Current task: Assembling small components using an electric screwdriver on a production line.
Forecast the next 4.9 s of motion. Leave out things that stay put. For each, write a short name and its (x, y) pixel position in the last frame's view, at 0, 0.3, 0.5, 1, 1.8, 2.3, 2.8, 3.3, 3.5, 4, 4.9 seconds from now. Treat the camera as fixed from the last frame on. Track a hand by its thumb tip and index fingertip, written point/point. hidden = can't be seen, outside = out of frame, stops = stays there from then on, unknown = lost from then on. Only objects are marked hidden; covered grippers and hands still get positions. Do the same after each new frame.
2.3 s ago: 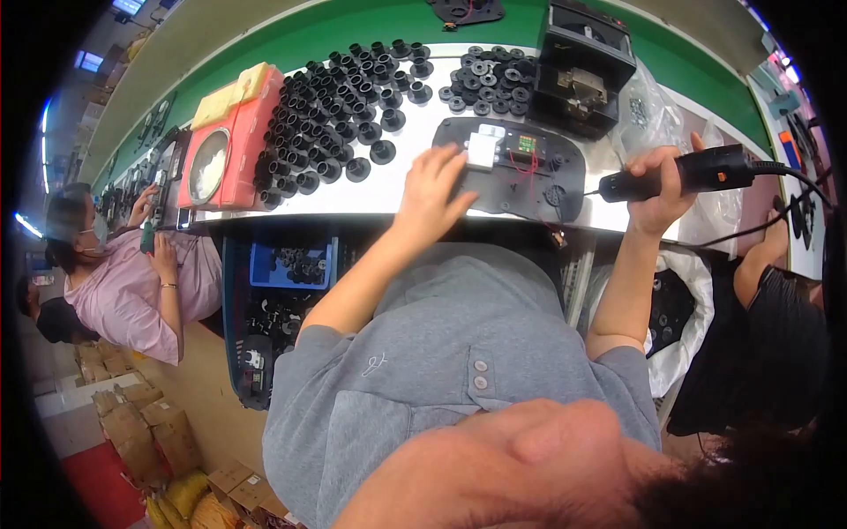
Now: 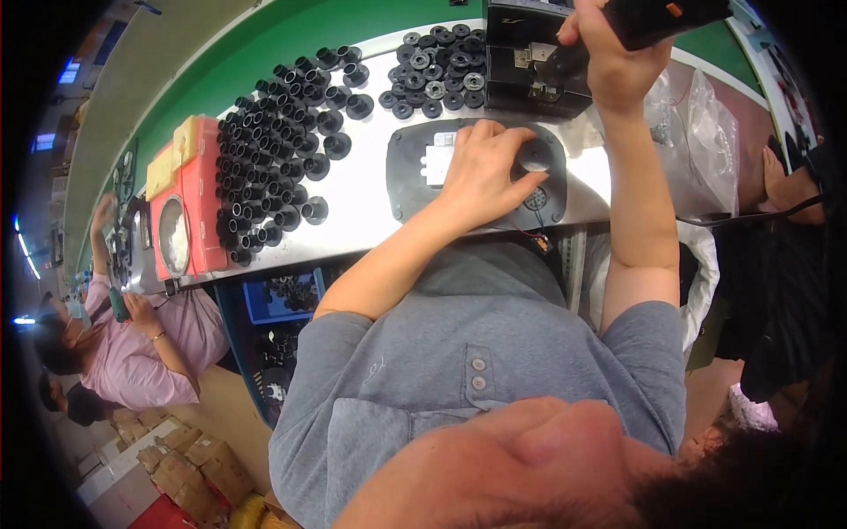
black electric screwdriver: (635, 24) (656, 62) (655, 93) (638, 99) (617, 94) (622, 29) (614, 55) (598, 69) (591, 70) (560, 94) (512, 94)
small black plastic disc: hidden hidden hidden hidden hidden hidden hidden hidden (424, 105) (452, 173) (449, 174)
left hand: (537, 177)/(529, 138) (539, 175)/(529, 135) (536, 177)/(528, 138) (538, 176)/(529, 136) (540, 177)/(533, 138) (479, 160)/(467, 136) (430, 114)/(432, 101) (431, 114)/(429, 104) (430, 116)/(429, 99) (462, 185)/(454, 161) (467, 188)/(454, 162)
right hand: (581, 4)/outside (597, 44)/(627, 2) (602, 82)/(631, 29) (577, 93)/(600, 40) (564, 106)/(581, 44) (583, 17)/outside (615, 29)/outside (602, 45)/outside (596, 49)/outside (536, 84)/(552, 10) (441, 136)/(439, 78)

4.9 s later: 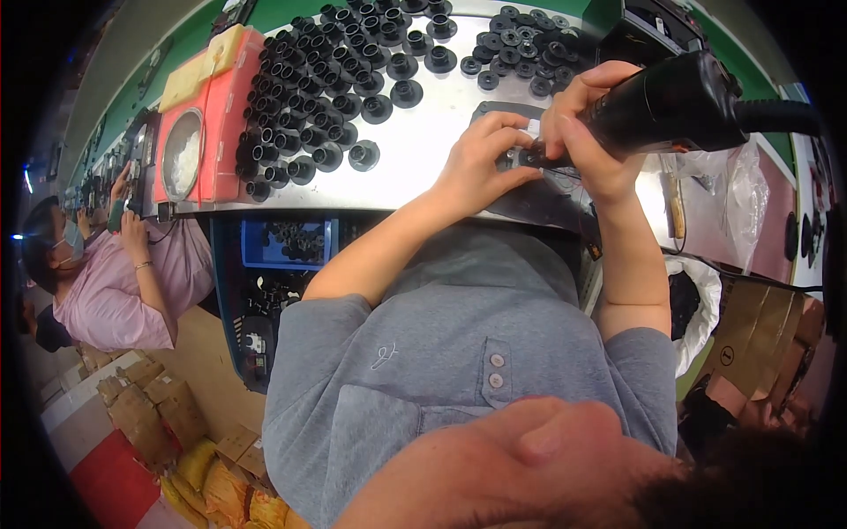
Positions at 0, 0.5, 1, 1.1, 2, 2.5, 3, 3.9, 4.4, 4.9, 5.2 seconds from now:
black electric screwdriver: (642, 112) (750, 190) (731, 181) (664, 278) (664, 278) (664, 278) (664, 278) (664, 278) (684, 272) (758, 268) (746, 202)
black base plate with circuit board: (536, 169) (552, 169) outside outside outside outside outside outside outside hidden hidden
black base plate with circuit board: hidden hidden (728, 39) (728, 39) (716, 54) (758, 87) (585, 163) (549, 163) stops
black flanged plastic spool: (621, 170) (621, 170) outside outside outside hidden hidden hidden hidden hidden hidden
black flanged plastic spool: hidden hidden hidden hidden hidden hidden hidden (603, 148) (614, 152) (624, 177) (619, 174)
small black plastic disc: (520, 157) (526, 155) outside outside outside hidden hidden hidden hidden hidden hidden
left hand: (533, 176)/(529, 147) (528, 175)/(551, 132) outside outside outside (531, 112)/(545, 87) (392, 104)/(393, 88) (595, 162)/(603, 140) (603, 155)/(609, 137) (596, 183)/(617, 163) (599, 188)/(613, 155)
right hand: (559, 121)/(584, 67) (709, 147)/(738, 108) (767, 206)/(734, 135) (782, 144)/(759, 107) (730, 72)/(738, 80) (776, 124)/(779, 126) (652, 170)/(658, 157) (704, 301)/(711, 175) (683, 263)/(673, 220) (750, 265)/(763, 205) (736, 200)/(746, 149)

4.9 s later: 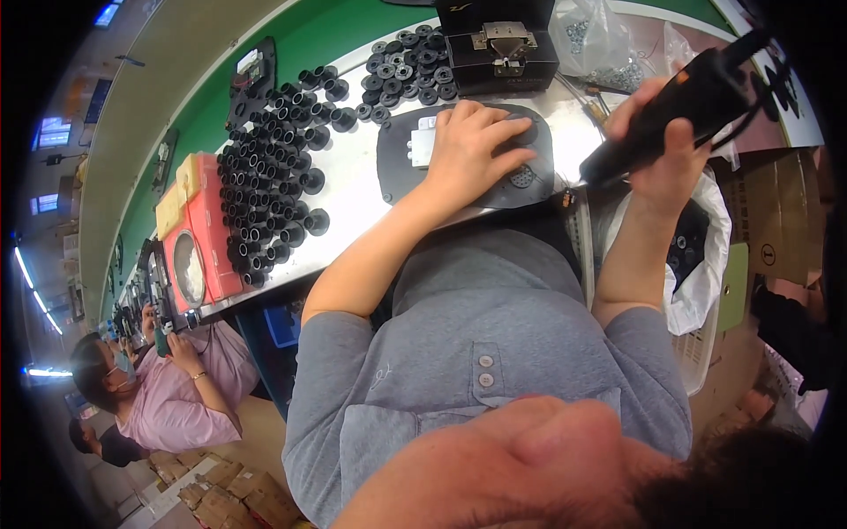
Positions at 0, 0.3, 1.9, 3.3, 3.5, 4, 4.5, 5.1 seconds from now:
black electric screwdriver: (662, 122) (615, 69) outside (501, 49) (492, 62) outside outside (446, 48)
small black plastic disc: hidden hidden hidden hidden hidden (368, 116) (438, 146) (457, 154)
left hand: (519, 152)/(523, 123) (521, 155)/(515, 118) (522, 156)/(509, 122) (527, 156)/(511, 120) (527, 155)/(511, 118) (389, 132)/(386, 123) (440, 158)/(430, 132) (459, 167)/(453, 141)
right hand: (681, 131)/(667, 61) (631, 78)/(619, 23) outside (506, 90)/(509, 24) (507, 92)/(505, 15) outside outside (463, 70)/outside

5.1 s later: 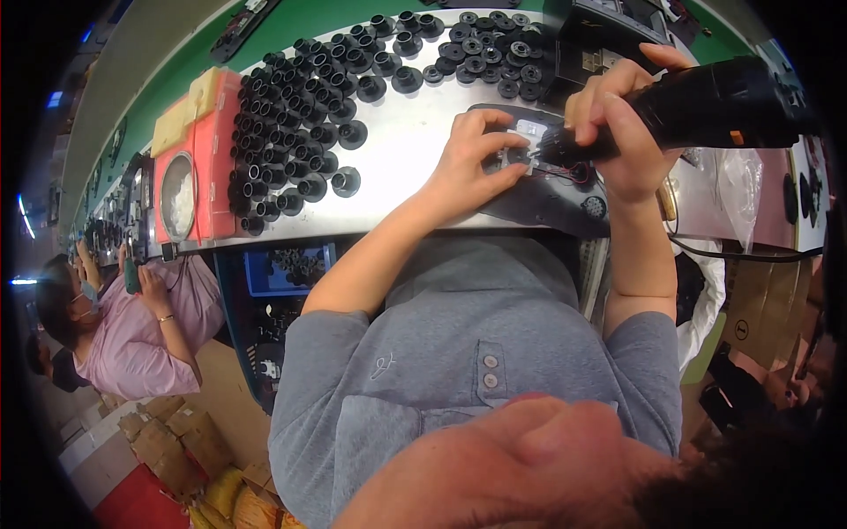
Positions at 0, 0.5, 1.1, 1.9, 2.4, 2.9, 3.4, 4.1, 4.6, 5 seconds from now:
black electric screwdriver: (668, 114) (636, 106) (617, 97) (711, 171) (696, 153) (715, 173) (731, 195) (712, 71) (737, 122) (742, 147)
black base plate with circuit board: (540, 172) (540, 172) (540, 172) outside outside stops
black base plate with circuit board: outside outside outside outside outside outside (523, 175) (533, 164) stops
black flanged plastic spool: hidden hidden hidden hidden hidden hidden hidden (473, 91) (599, 141) (591, 148)
small black plastic disc: (517, 156) (520, 159) (522, 161) outside outside hidden hidden hidden hidden hidden
left hand: (519, 171)/(523, 144) (519, 175)/(527, 147) (518, 177)/(526, 149) outside outside outside (548, 197)/(535, 179) (474, 107)/(477, 77) (589, 153)/(587, 130) (567, 158)/(580, 130)
right hand: (603, 100)/(637, 32) (567, 108)/(598, 44) (543, 112)/(565, 47) (705, 160)/(728, 125) (690, 151)/(703, 110) (712, 159)/(727, 123) (734, 177)/(748, 142) (662, 52)/(692, 22) (712, 90)/(738, 68) (717, 122)/(748, 91)

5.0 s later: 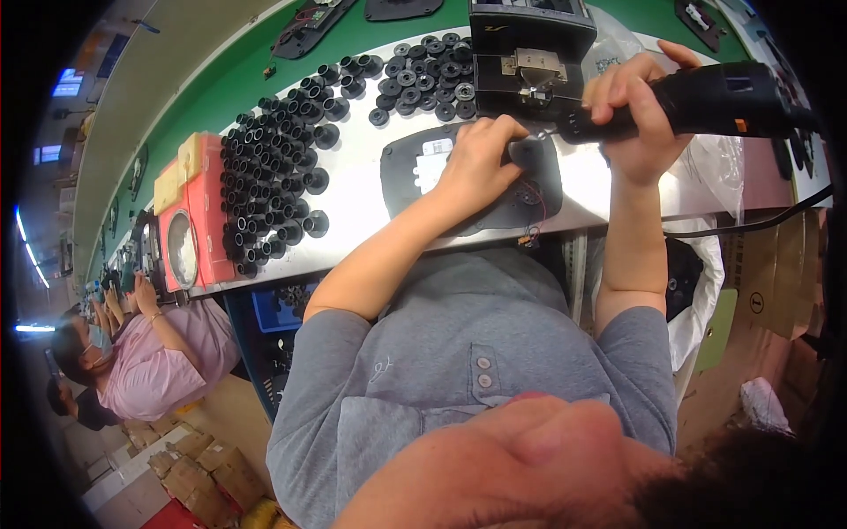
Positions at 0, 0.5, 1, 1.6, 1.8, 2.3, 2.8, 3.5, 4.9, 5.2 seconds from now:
black electric screwdriver: (675, 104) (641, 94) (610, 73) (600, 91) (656, 75) (626, 32) (636, 38) (578, 75) (495, 110) (567, 120)
small black plastic disc: (379, 116) (379, 116) (379, 116) (379, 116) (379, 116) (377, 117) (426, 160) (451, 180) stops
left hand: (517, 165)/(522, 134) (533, 172)/(519, 132) (531, 175)/(525, 136) (542, 175)/(528, 136) (546, 174)/(535, 130) (389, 123)/(370, 113) (433, 174)/(428, 149) (456, 192)/(452, 165) (467, 199)/(454, 174) (467, 196)/(458, 157)
right hand: (637, 86)/(666, 37) (583, 93)/(608, 34) (542, 100)/(556, 39) (539, 108)/(552, 46) (621, 65)/outside (568, 20)/outside (584, 11)/outside (518, 78)/(536, 1) (439, 149)/(439, 94) (532, 117)/(535, 15)

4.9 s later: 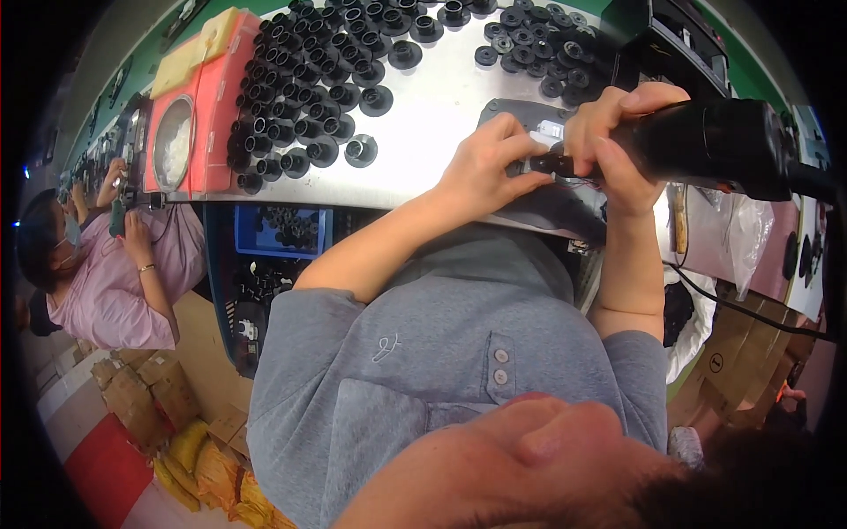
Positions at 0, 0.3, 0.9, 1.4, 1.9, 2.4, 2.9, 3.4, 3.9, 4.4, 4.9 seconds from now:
black electric screwdriver: (675, 145) (733, 201) (732, 203) (717, 207) (718, 192) (736, 231) (736, 231) (731, 210) (732, 197) (744, 210) (744, 190)
black base plate with circuit board: (545, 172) (564, 171) outside outside stops
black base plate with circuit board: outside outside outside outside outside (488, 213) (538, 186) (564, 164) stops
black flanged plastic spool: hidden hidden hidden hidden hidden hidden hidden (430, 30) (601, 143) (624, 158) (634, 165)
small black plastic disc: (540, 163) (540, 158) outside outside outside hidden hidden hidden hidden hidden hidden
left hand: (541, 183)/(539, 153) (542, 180)/(551, 139) outside outside outside (460, 160)/(447, 160) (487, 172)/(518, 117) (421, 60)/(440, 41) (586, 161)/(599, 136) (617, 171)/(620, 151) (619, 177)/(635, 160)
right hand: (592, 141)/(628, 92) (710, 179)/(756, 110) (729, 198)/(751, 163) (694, 210)/(727, 169) (705, 185)/(728, 151) (731, 217)/(754, 187) (735, 221)/(757, 187) (715, 187)/(745, 174) (709, 176)/(737, 158) (719, 182)/(749, 167) (723, 170)/(747, 146)

